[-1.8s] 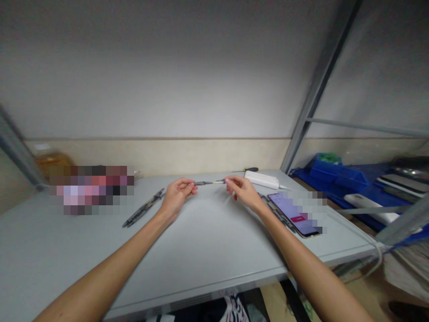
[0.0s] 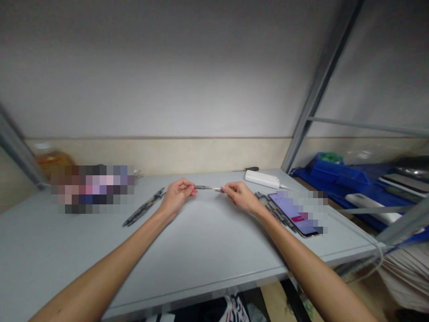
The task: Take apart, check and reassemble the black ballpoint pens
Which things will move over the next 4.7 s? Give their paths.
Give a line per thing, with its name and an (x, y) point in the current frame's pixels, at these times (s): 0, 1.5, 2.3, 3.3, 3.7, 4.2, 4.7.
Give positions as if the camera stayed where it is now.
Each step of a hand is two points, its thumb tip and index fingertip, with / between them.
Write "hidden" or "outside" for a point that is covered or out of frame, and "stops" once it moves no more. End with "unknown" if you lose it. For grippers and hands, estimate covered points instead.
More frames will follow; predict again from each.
black ballpoint pen: (209, 188) (213, 193) (219, 189) (242, 196) (240, 197) (240, 200) (239, 200)
left hand: (198, 186)/(193, 187) (206, 195)/(200, 206) (216, 203)/(209, 209) (207, 203)/(204, 208) stops
right hand: (221, 187)/(223, 196) (223, 185)/(225, 195) (227, 176)/(221, 179) (246, 169)/(248, 183) (244, 168)/(245, 185) (239, 173)/(244, 186) (238, 177)/(243, 185)

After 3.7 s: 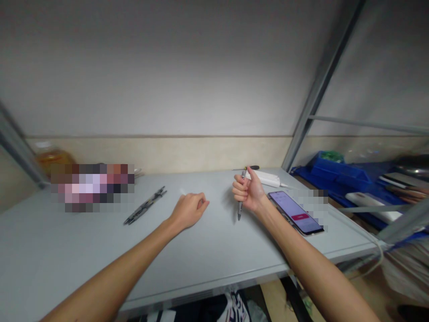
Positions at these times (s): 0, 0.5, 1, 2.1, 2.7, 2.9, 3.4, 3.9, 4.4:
black ballpoint pen: (241, 195) (241, 199) (240, 199) (236, 198) (251, 203) (253, 204) (255, 204) (256, 205) hidden
left hand: (208, 201)/(205, 207) (209, 202)/(205, 207) (209, 203)/(205, 207) (208, 204)/(205, 207) (207, 205)/(206, 208) (206, 205)/(206, 208) (206, 205)/(206, 208) (206, 205)/(206, 208) (193, 196)/(194, 195)
right hand: (245, 167)/(246, 184) (240, 172)/(245, 184) (239, 175)/(244, 183) (229, 186)/(224, 179) (243, 193)/(243, 192) (245, 194)/(246, 192) (247, 193)/(245, 187) (249, 192)/(245, 189) (240, 189)/(241, 188)

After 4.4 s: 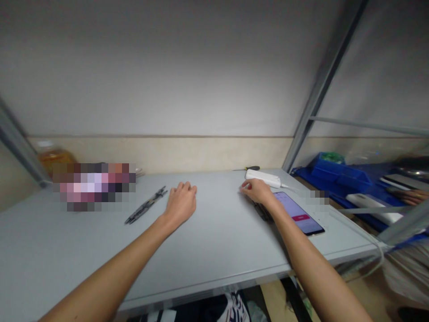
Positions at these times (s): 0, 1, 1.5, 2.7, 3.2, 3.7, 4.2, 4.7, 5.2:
black ballpoint pen: hidden hidden hidden (150, 202) (151, 202) (179, 190) (214, 196) (210, 181) (215, 191)
bunch of black ballpoint pens: (146, 206) (146, 206) (144, 209) (148, 207) (152, 206) (155, 205) stops
left hand: (194, 196)/(195, 196) (167, 189)/(171, 186) (164, 192)/(170, 187) (166, 190)/(170, 190) (166, 191)/(171, 191) (184, 193)/(191, 182) (215, 200)/(213, 194) (200, 185)/(199, 182) (210, 191)/(210, 192)
right hand: (241, 190)/(242, 188) (237, 190)/(237, 190) (237, 193)/(236, 192) (236, 195)/(235, 194) (235, 195)/(234, 194) (233, 193)/(230, 189) (217, 197)/(216, 197) (232, 176)/(230, 181) (222, 193)/(224, 198)

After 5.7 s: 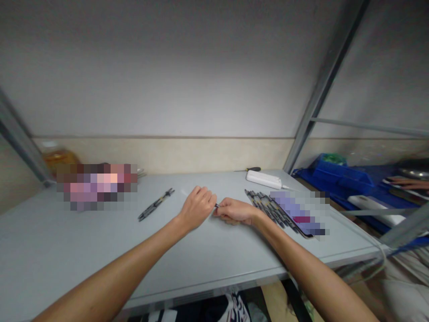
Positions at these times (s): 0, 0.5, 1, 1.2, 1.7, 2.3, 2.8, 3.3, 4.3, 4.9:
black ballpoint pen: (216, 206) (214, 198) (214, 195) (215, 193) (213, 187) (213, 185) (213, 182) (211, 181) stops
left hand: (211, 201)/(210, 204) (210, 200)/(211, 198) (209, 195)/(209, 201) (208, 193)/(209, 192) (201, 184)/(198, 186) (200, 183)/(197, 184) (199, 182)/(198, 185) (191, 176)/(191, 189) (194, 178)/(193, 189) (194, 179)/(193, 190)
right hand: (215, 214)/(228, 214) (215, 201)/(219, 204) (218, 198)/(218, 197) (219, 198)/(220, 194) (222, 190)/(223, 184) (225, 184)/(227, 189) (228, 183)/(229, 181) (232, 182)/(234, 177) (229, 186)/(233, 185) (229, 186)/(233, 186)

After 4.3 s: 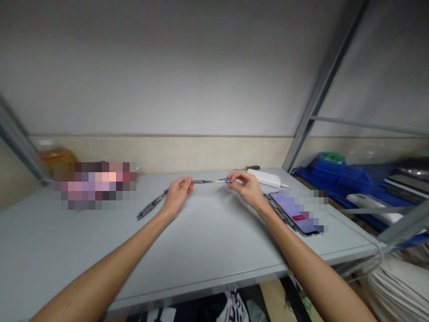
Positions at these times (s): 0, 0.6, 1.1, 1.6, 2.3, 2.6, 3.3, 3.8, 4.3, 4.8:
black ballpoint pen: (210, 182) (209, 182) (209, 182) (212, 181) (212, 180) (213, 181) (213, 181) (213, 184) (218, 187) (221, 186)
left hand: (193, 176)/(192, 187) (193, 177)/(192, 188) (193, 176)/(192, 184) (195, 179)/(195, 180) (198, 180)/(195, 182) (199, 181)/(195, 182) (197, 179)/(195, 182) (198, 182)/(196, 184) (197, 193)/(207, 193) (202, 197)/(209, 197)
right hand: (229, 185)/(232, 183) (228, 185)/(232, 184) (227, 184)/(231, 184) (228, 182)/(232, 182) (228, 180)/(228, 175) (229, 175)/(228, 186) (226, 183)/(225, 177) (227, 181)/(232, 193) (231, 182)/(240, 189) (232, 178)/(237, 187)

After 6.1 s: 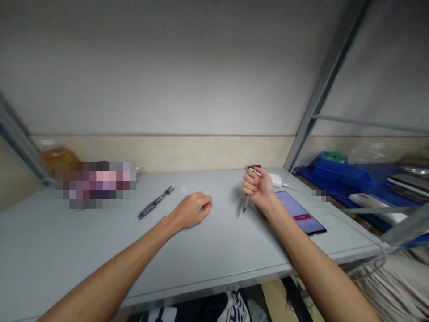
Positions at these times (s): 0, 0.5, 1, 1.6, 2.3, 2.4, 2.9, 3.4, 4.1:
black ballpoint pen: (249, 192) (249, 193) (249, 191) (239, 198) (241, 190) (240, 191) (245, 200) (246, 204) (255, 202)
right hand: (253, 166)/(257, 178) (253, 167)/(257, 178) (255, 164)/(256, 177) (230, 183)/(228, 181) (237, 185)/(231, 183) (236, 187)/(232, 186) (242, 194)/(241, 189) (242, 194)/(241, 192) (251, 192)/(247, 184)

